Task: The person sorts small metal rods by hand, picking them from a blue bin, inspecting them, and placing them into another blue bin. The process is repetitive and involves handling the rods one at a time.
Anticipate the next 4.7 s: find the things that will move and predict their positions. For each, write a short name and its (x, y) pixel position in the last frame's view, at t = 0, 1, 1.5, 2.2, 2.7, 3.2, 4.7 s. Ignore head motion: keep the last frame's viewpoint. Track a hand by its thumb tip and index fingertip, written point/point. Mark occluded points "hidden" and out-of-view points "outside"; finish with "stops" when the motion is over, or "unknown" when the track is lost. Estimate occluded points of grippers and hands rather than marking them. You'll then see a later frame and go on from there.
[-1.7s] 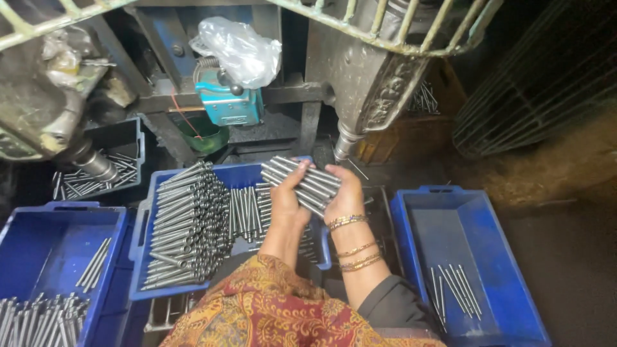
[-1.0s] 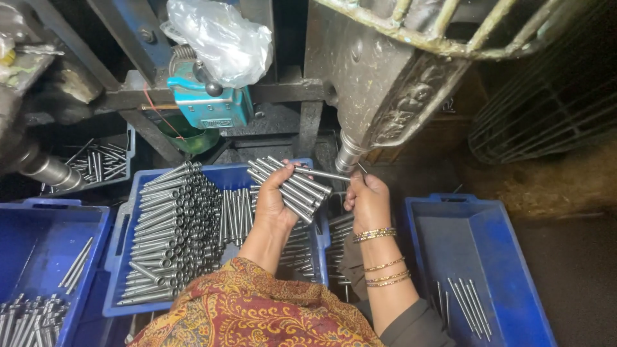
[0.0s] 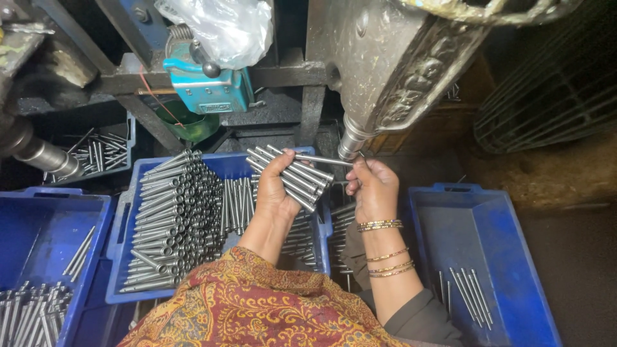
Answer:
bunch of metal rods: (291, 177) (296, 174) (295, 174) (299, 173) (298, 171) (300, 172) (306, 175)
left hand: (298, 153)/(292, 153) (301, 154)/(290, 152) (301, 152)/(291, 150) (307, 149)/(298, 146) (307, 153)/(299, 145) (308, 153)/(300, 145) (311, 152)/(305, 152)

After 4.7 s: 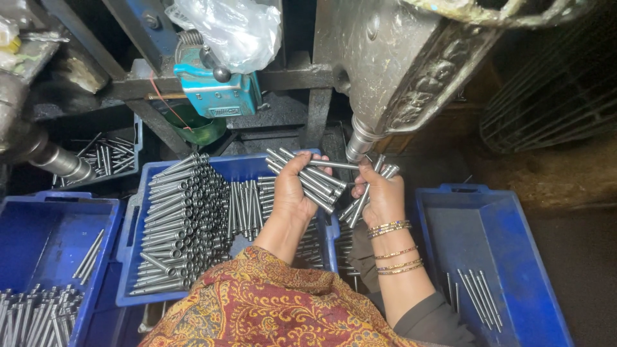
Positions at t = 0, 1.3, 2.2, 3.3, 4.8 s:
bunch of metal rods: (370, 190) (371, 190) (398, 185) (371, 192) (373, 191)
right hand: (360, 158)/(364, 169) (359, 161)/(364, 168) (419, 153)/(410, 169) (362, 162)/(373, 167) (358, 166)/(368, 168)

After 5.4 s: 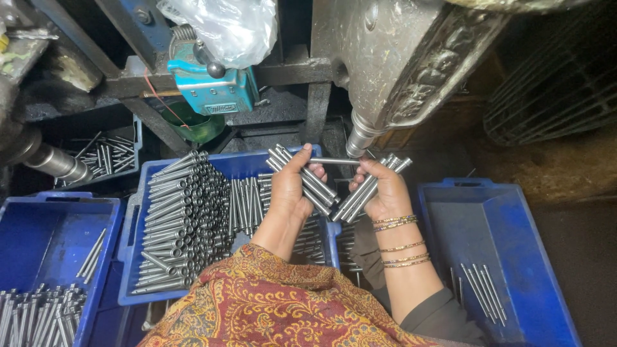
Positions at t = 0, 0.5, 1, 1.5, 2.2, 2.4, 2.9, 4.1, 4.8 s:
bunch of metal rods: (371, 187) (393, 175) (376, 187) (376, 188) (378, 192) (363, 198) (373, 185) (373, 186) (380, 183)
left hand: (311, 145)/(309, 161) (314, 164)/(306, 152) (309, 153)/(306, 152) (311, 155)/(307, 155) (315, 164)/(307, 137) (314, 158)/(305, 131) (312, 154)/(303, 146) (306, 155)/(302, 155) (322, 170)/(323, 160)
right hand: (358, 163)/(364, 164) (395, 152)/(408, 157) (360, 164)/(364, 166) (363, 160)/(368, 166) (363, 169)/(371, 167) (336, 183)/(342, 178) (360, 162)/(366, 164) (360, 166)/(368, 168) (379, 156)/(383, 160)

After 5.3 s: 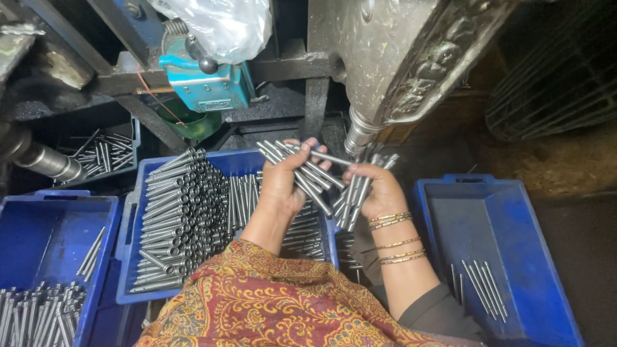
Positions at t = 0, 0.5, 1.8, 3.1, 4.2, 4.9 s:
bunch of metal rods: (297, 175) (294, 176) (293, 171) (295, 174) (310, 181) (293, 169)
bunch of metal rods: (362, 190) (371, 180) (357, 192) (373, 179) (373, 181) (370, 186)
left hand: (311, 146)/(303, 142) (304, 145)/(297, 151) (309, 150)/(306, 142) (310, 147)/(305, 151) (325, 161)/(326, 157) (309, 147)/(303, 139)
right hand: (349, 169)/(353, 167) (358, 160)/(367, 157) (346, 166)/(349, 162) (361, 163)/(374, 157) (362, 163)/(369, 163) (359, 166)/(366, 164)

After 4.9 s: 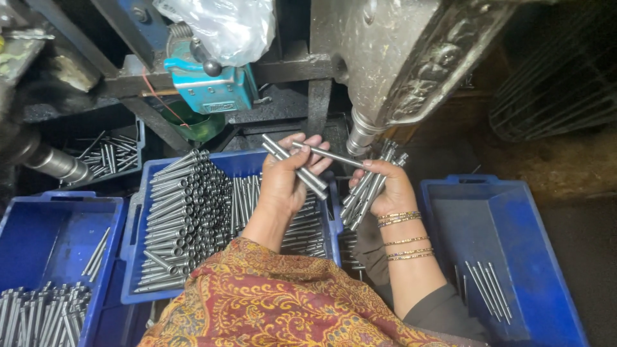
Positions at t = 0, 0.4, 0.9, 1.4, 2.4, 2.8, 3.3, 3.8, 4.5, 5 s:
bunch of metal rods: (295, 167) (294, 171) (294, 172) (304, 171) (306, 181) (307, 179) (319, 170) (321, 157) (327, 160) hidden
left hand: (311, 145)/(305, 137) (312, 144)/(304, 148) (310, 142)/(301, 153) (333, 170)/(324, 170) (327, 151)/(325, 151) (322, 148)/(323, 146) (349, 178)/(343, 172) (327, 151)/(319, 151) (333, 152)/(324, 152) (353, 173)/(346, 169)

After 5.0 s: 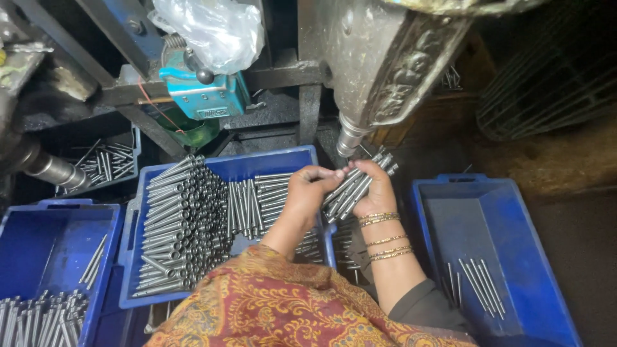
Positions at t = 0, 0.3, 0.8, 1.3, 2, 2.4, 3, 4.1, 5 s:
bunch of metal rods: (357, 185) (473, 198) (526, 283) (482, 285) (483, 307) stops
bunch of metal rods: (274, 198) (274, 198) (341, 185) (319, 176) (279, 178) (299, 195) (288, 200) (287, 202) (282, 199)
left hand: (345, 172)/(338, 169) (286, 220)/(291, 171) (295, 233)/(297, 175) (286, 217)/(288, 186) (279, 199)/(270, 183) (317, 156)/(301, 140) (303, 168)/(304, 162) (291, 165)/(299, 157) (304, 168)/(296, 159)
right hand: (350, 163)/(354, 162) (463, 176)/(467, 176) (497, 281)/(525, 275) (451, 301)/(502, 299) (523, 204)/(537, 194) (335, 152)/(320, 154) (342, 178)/(342, 170) (353, 168)/(352, 169) (352, 169)/(357, 170)

